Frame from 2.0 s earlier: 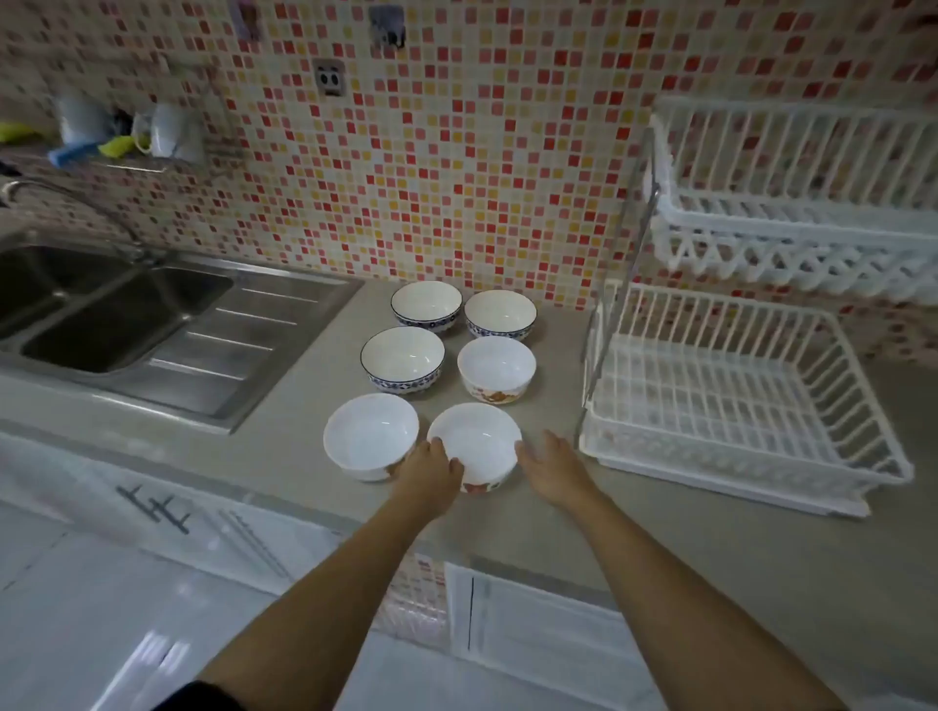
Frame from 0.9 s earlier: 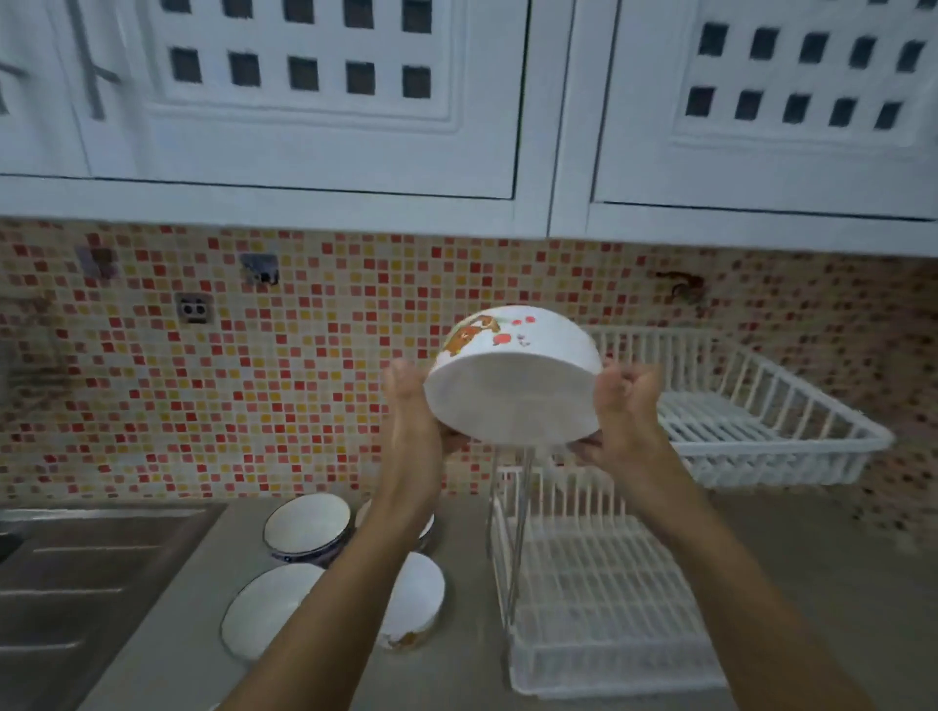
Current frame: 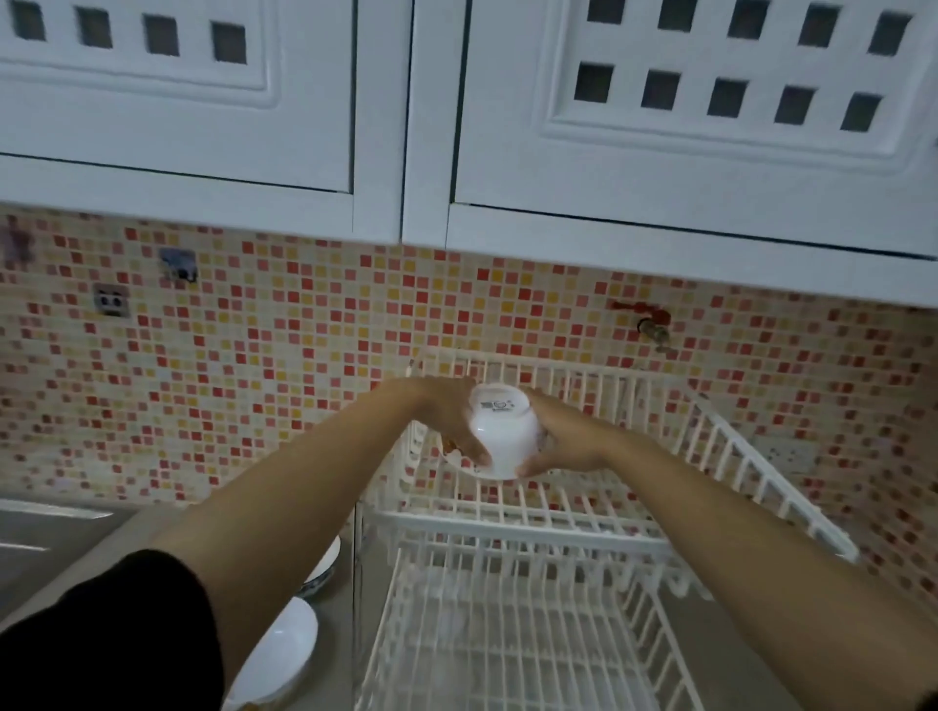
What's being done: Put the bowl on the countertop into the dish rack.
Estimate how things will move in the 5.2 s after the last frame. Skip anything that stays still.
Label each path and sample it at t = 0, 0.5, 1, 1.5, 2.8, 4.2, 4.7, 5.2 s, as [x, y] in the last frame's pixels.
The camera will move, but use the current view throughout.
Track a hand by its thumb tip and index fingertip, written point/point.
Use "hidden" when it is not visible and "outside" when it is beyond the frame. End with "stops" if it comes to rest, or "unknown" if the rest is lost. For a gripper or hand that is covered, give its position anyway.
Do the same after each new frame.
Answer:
white bowl with orange cartoon print: [500, 431] [499, 442] [481, 462] stops
white bowl with cartoon print: outside outside outside outside [380, 306] [481, 428] stops
left hand: [489, 474]/[491, 412] [489, 469]/[478, 381] [307, 367]/[307, 327] outside [299, 286]/[327, 298] [437, 351]/[437, 309] [226, 427]/[230, 403] [237, 628]/[236, 606]
right hand: [504, 481]/[505, 393] [520, 487]/[511, 407] [308, 390]/[337, 319] outside/[106, 654] [430, 274]/[462, 266] [430, 363]/[462, 303] [250, 456]/[301, 421] [289, 655]/[333, 646]

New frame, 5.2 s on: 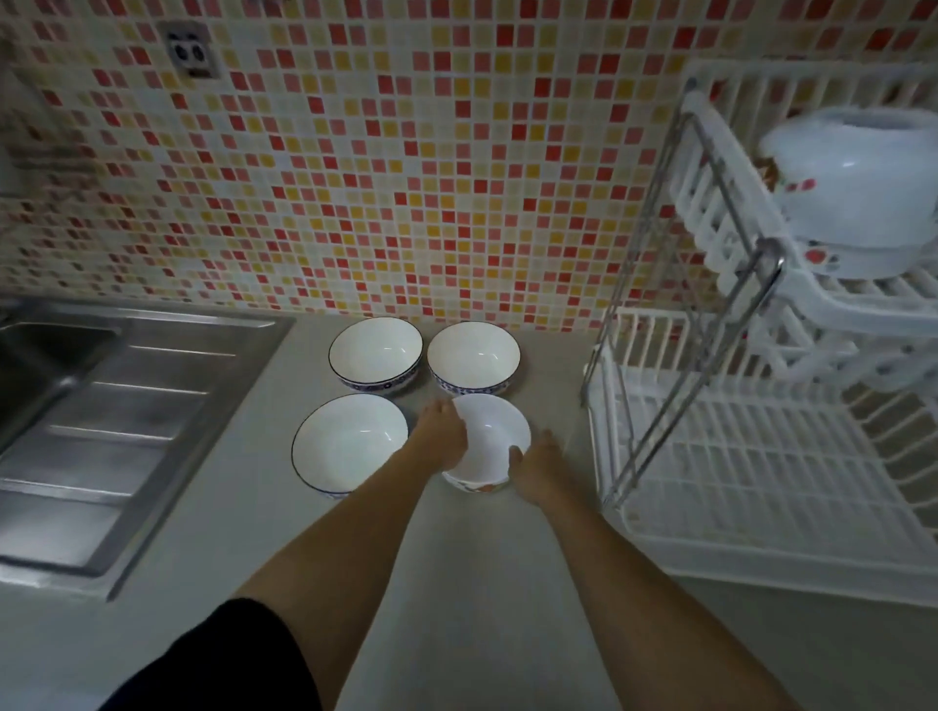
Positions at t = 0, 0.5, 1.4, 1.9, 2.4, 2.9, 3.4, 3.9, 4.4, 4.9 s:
white bowl with brown cartoon print: [482, 441] [481, 399] outside outside outside [915, 199] stops
blue floral bowl: [347, 443] [347, 443] [347, 443] [347, 443] [347, 443] [347, 443] [347, 443] [348, 448] [336, 410] [359, 158]
left hand: [456, 424]/[443, 404] [445, 353]/[429, 340] outside outside [929, 303]/outside outside [334, 247]/[294, 200] [313, 446]/[285, 435] [292, 448]/[277, 410] [140, 63]/[301, 104]
right hand: [511, 446]/[543, 438] [521, 412]/[510, 396] outside outside outside outside [375, 304]/[408, 233] [377, 448]/[405, 439] [393, 442]/[400, 396] [575, 97]/[574, 100]

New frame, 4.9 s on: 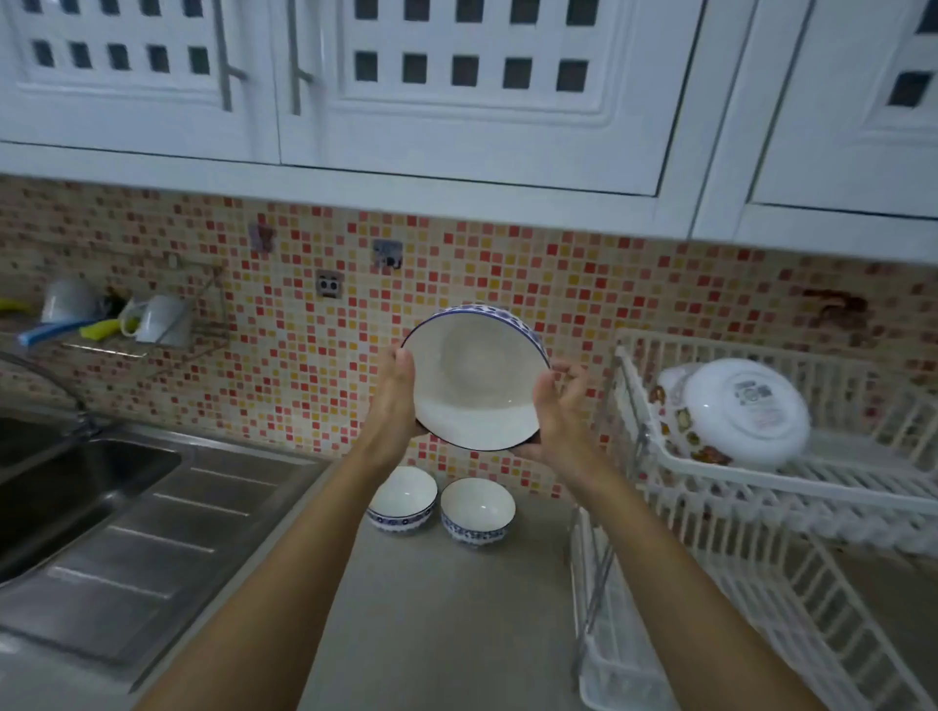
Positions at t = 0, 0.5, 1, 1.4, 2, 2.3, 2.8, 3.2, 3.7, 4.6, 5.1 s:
blue floral bowl: [476, 377] outside outside [908, 404] [870, 429] [862, 437] [854, 451] stops
blue floral bowl: [478, 512] [478, 512] [478, 512] [478, 512] [478, 512] [478, 512] [478, 512] [478, 512] [478, 512] [475, 490] [470, 422]
left hand: [411, 342]/[434, 344] [806, 226]/[893, 267] outside/[935, 337] [918, 442]/[860, 378] [876, 455]/[814, 391] [869, 460]/[814, 393] [861, 339]/[841, 294] [603, 328]/[576, 303] [418, 464]/[408, 449] [436, 472]/[452, 484] [416, 384]/[454, 396]
right hand: [544, 364]/[547, 359] outside outside [933, 458]/[882, 360] [920, 479]/[861, 394] [922, 491]/[862, 399] [903, 394]/[903, 318] [668, 373]/[671, 318] [465, 470]/[494, 449] [506, 508]/[506, 500] [517, 412]/[521, 394]

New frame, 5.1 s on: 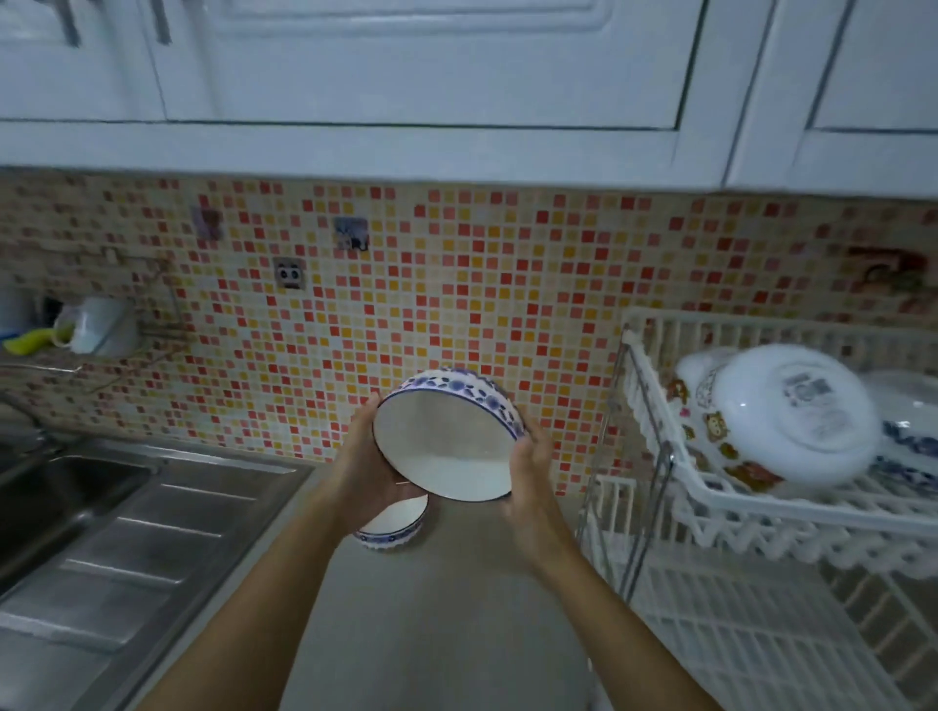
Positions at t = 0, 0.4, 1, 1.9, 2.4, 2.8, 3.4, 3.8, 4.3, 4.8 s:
blue floral bowl: [448, 435] [648, 318] outside outside outside stops
bowl with blue patterned bands: [393, 520] [393, 520] [393, 520] [393, 520] [393, 520] [393, 520] [393, 520] [386, 504] [390, 477] [452, 371]
left hand: [378, 394]/[426, 405] [642, 298]/[607, 291] outside outside/[927, 383] outside [636, 344]/[595, 304] [364, 481]/[358, 481] [356, 506]/[347, 523] [360, 497]/[358, 467] [406, 343]/[433, 348]
right hand: [498, 434]/[506, 402] [900, 386]/[750, 270] outside outside outside [740, 410]/[750, 314] [405, 478]/[440, 457] [401, 515]/[410, 523] [418, 494]/[432, 462] [511, 406]/[489, 326]

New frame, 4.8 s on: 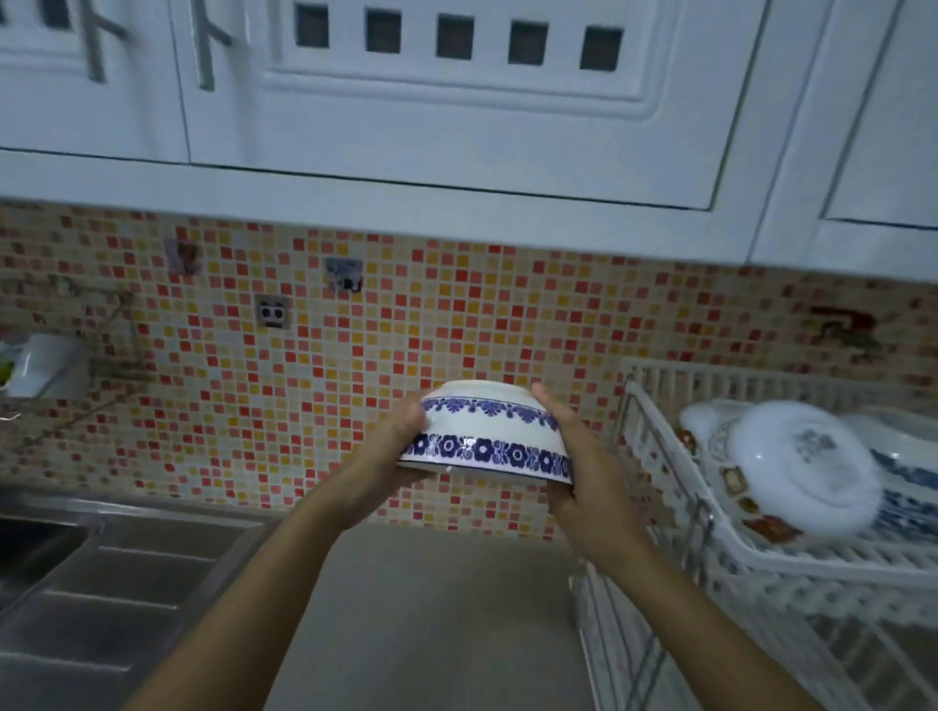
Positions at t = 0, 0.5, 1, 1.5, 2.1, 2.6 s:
bowl with blue patterned bands: [488, 432] outside outside outside outside outside
left hand: [443, 405]/[457, 406] outside/[839, 288] outside outside outside outside
right hand: [538, 465]/[527, 387] outside outside outside outside outside

